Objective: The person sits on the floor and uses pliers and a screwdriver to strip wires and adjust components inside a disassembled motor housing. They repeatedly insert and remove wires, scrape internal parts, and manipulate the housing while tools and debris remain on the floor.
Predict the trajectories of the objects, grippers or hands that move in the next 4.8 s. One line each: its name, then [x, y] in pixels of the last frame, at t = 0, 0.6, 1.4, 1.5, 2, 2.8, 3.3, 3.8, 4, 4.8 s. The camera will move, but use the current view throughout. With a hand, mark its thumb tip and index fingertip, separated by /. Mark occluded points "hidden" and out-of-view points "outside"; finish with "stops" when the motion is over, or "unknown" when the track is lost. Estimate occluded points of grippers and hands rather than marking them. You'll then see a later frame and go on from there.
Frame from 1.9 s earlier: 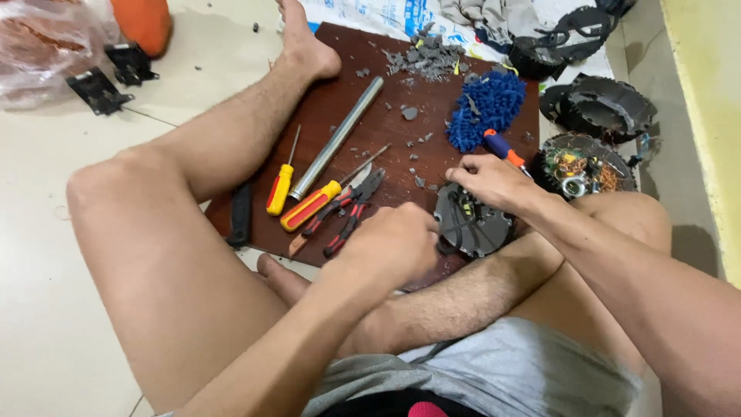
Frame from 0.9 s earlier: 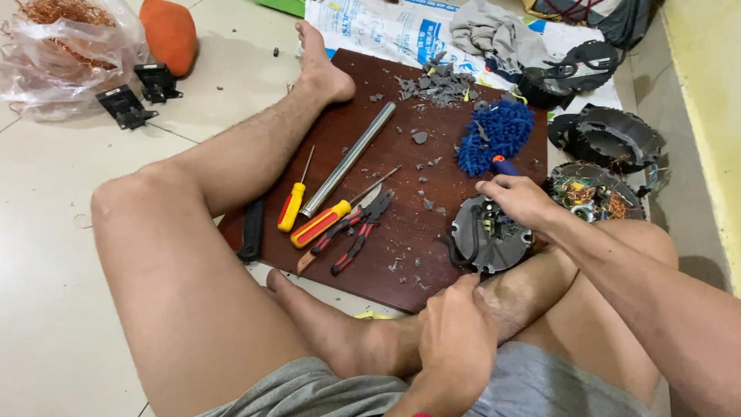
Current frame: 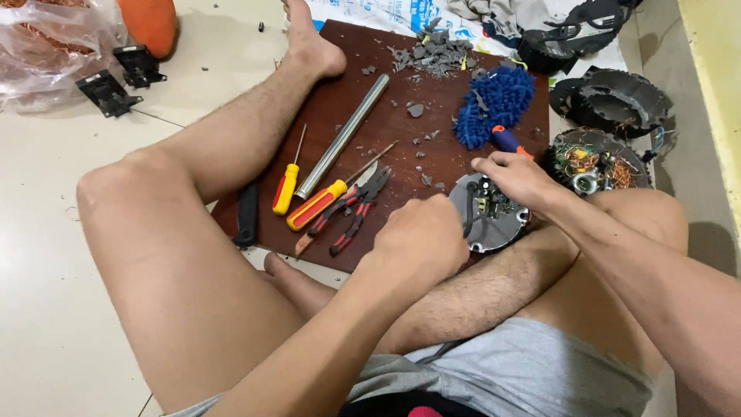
round grey motor housing with circuit board and black cable: [489, 212] [497, 213] [491, 207] [490, 206] [495, 203] [487, 207] [490, 203] [484, 199] [480, 198] [498, 204]
long screwdriver with dark blue handle: hidden hidden hidden hidden hidden [463, 245] [449, 238] [439, 249] [434, 250] [423, 243]
small grey fragment: [479, 104] [479, 104] [479, 104] [479, 104] [479, 104] [479, 104] [479, 104] [479, 104] [479, 104] [509, 105]
left hand: [447, 233]/[446, 231] [452, 246]/[453, 244] [447, 249]/[448, 244] [460, 241]/[460, 242] [486, 226]/[489, 236] [460, 257]/[465, 249] [451, 244]/[460, 233] [433, 265]/[441, 246] [430, 263]/[438, 244] [411, 250]/[421, 256]
right hand: [472, 163]/[485, 181] [481, 164]/[488, 176] [482, 154]/[503, 161] [487, 154]/[505, 161] [492, 159]/[504, 165] [479, 154]/[491, 165] [513, 145]/[519, 168] [488, 198]/[497, 189] [496, 190]/[503, 188] [509, 126]/[517, 102]

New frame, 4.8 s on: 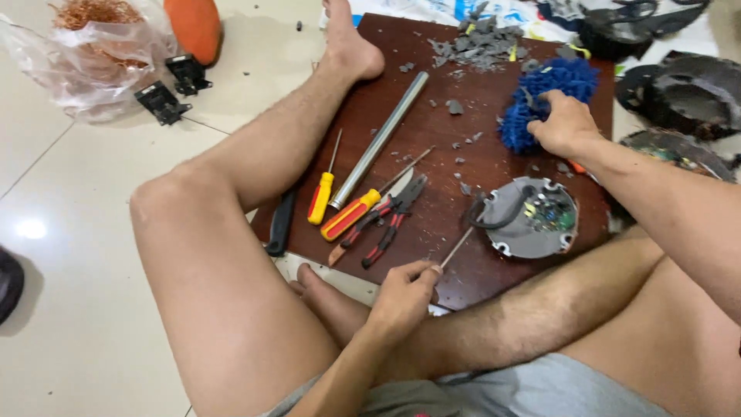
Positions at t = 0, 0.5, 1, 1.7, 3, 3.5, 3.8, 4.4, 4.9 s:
round grey motor housing with circuit board and black cable: [529, 218] [529, 218] [529, 218] [529, 218] [520, 185] [495, 214] [486, 213] [499, 218] [502, 215]
long screwdriver with dark blue handle: [445, 263] [447, 257] [439, 255] [437, 259] [456, 273] [458, 256] [467, 245] [482, 250] [494, 252]
blue and orange screwdriver: [577, 166] [577, 166] [549, 128] [362, 188] [337, 171] stops
red and black pliers: [389, 215] [389, 215] [389, 215] [372, 233] [393, 229] stops
large yellow and red screwdriver: [351, 215] [351, 215] [351, 215] [334, 223] [345, 228] stops
knife with wooden handle: [369, 218] [369, 218] [369, 218] [351, 236] [370, 246] stops
small grey fragment: [536, 105] [489, 95] [441, 84] stops
left hand: [432, 272]/[443, 276] [435, 264]/[448, 276] [429, 260]/[440, 272] [428, 265]/[437, 274] [455, 286]/[453, 273] [452, 273]/[461, 255] [458, 258]/[470, 255] [475, 266]/[483, 261] [491, 268]/[495, 259]
right hand: [537, 128]/[546, 99] [515, 77]/[519, 75] [558, 157]/[568, 154] [360, 213]/[387, 174] [532, 206]/[553, 185] [494, 222]/[515, 194] [489, 224]/[510, 194] [505, 223]/[522, 189] [506, 217]/[521, 187]

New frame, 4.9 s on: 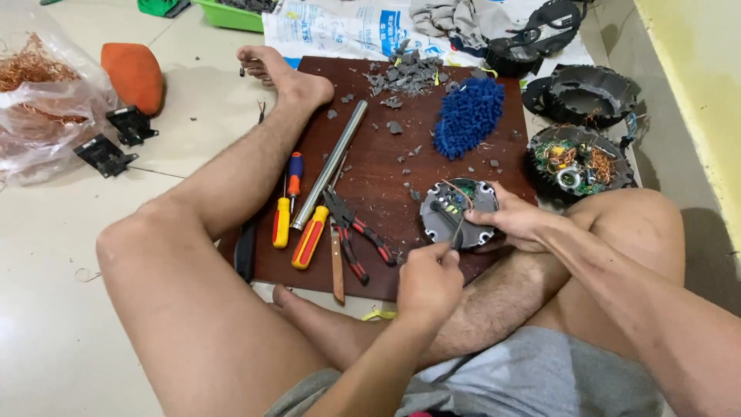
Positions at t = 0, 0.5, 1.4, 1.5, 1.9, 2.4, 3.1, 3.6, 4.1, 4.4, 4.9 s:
long screwdriver with dark blue handle: [453, 243] [434, 227] [421, 247] [420, 245] [429, 225] [432, 224] [434, 225] [435, 225] [438, 215] [437, 221] [429, 232]
left hand: [451, 258]/[455, 250] [435, 240]/[436, 230] [422, 258]/[422, 242] [419, 255]/[421, 240] [424, 242]/[430, 230] [420, 253]/[424, 243] [441, 246]/[441, 246] [435, 236]/[435, 230] [435, 228]/[437, 220] [427, 236]/[433, 235] [422, 243]/[424, 238]

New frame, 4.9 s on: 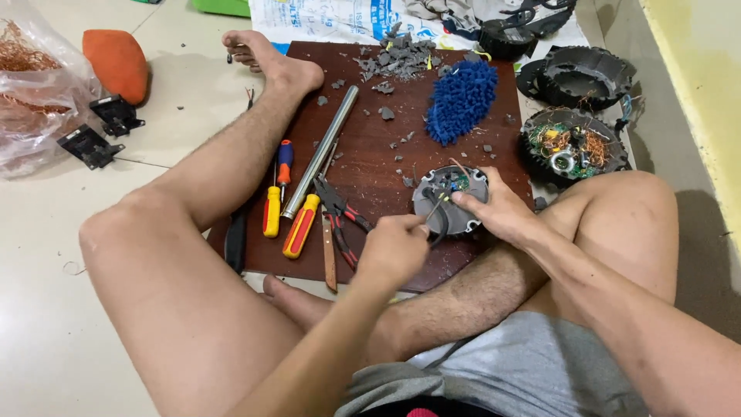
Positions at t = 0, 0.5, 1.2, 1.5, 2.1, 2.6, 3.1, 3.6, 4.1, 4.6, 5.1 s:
round grey motor housing with circuit board and black cable: [450, 200] [451, 202] [448, 205] [445, 205] [452, 204] [453, 200] [454, 195] [457, 193] [461, 190] [460, 189] [452, 198]
long screwdriver with dark blue handle: [425, 221] [420, 220] [413, 221] [413, 220] [444, 221] [439, 220] [448, 220] [447, 209] [454, 204] [452, 207] [438, 211]
left hand: [418, 232]/[421, 227] [415, 221]/[415, 219] [410, 232]/[407, 223] [410, 234]/[410, 222] [435, 255]/[436, 228] [435, 222]/[439, 222] [447, 222]/[444, 220] [445, 247]/[445, 223] [461, 218]/[461, 218] [440, 199]/[446, 212] [416, 237]/[426, 217]

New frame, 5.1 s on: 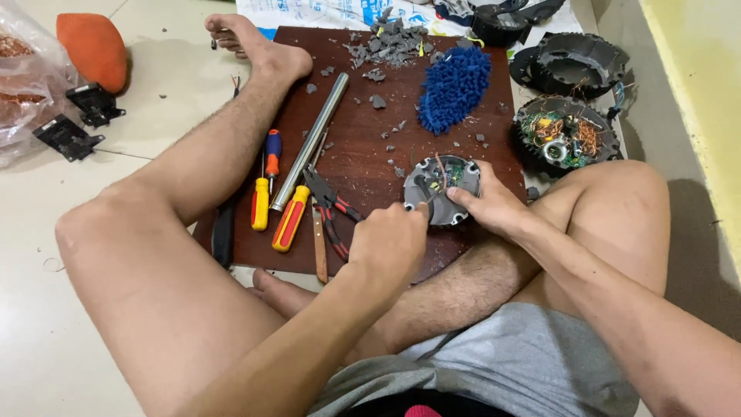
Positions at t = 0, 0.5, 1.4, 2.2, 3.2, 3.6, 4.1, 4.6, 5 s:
left hand: [405, 231]/[415, 211] [426, 231]/[433, 232] [420, 206]/[412, 198] [410, 239]/[415, 237] [429, 208]/[438, 210] [428, 239]/[427, 210] [424, 222]/[425, 211] [419, 218]/[427, 222] [430, 215]/[429, 210]

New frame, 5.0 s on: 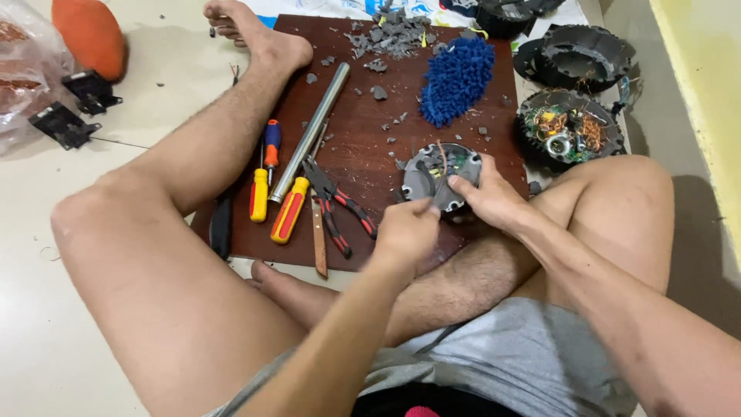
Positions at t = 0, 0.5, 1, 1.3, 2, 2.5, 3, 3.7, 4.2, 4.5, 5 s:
round grey motor housing with circuit board and black cable: [441, 177] [442, 173] [462, 137] [475, 105] [509, 122] [467, 170] [459, 180] [460, 180] [456, 186] [458, 185] [458, 180]
long screwdriver with dark blue handle: [434, 200] [425, 205] [368, 238] [371, 253] [394, 159] [370, 173] [372, 202] [422, 220] [445, 219] [452, 214] [444, 210]
red and black pliers: [331, 200] [331, 200] [331, 200] [331, 200] [331, 200] [331, 200] [319, 199] [320, 212] stops
left hand: [433, 212]/[433, 207] [431, 212]/[431, 201] [365, 251]/[367, 235] [374, 264]/[376, 242] [389, 171]/[392, 164] [369, 184]/[367, 176] [367, 230]/[362, 208] [422, 230]/[422, 226] [432, 233]/[432, 225] [451, 258]/[446, 223] [442, 238]/[441, 216]
right hand: [446, 178]/[470, 159] [448, 177]/[460, 173] [476, 164]/[467, 123] [488, 114]/[495, 89] [532, 114]/[536, 124] [482, 159]/[501, 153] [469, 170]/[493, 157] [465, 170]/[479, 146] [463, 179]/[479, 157] [465, 177]/[483, 160] [466, 175]/[489, 157]

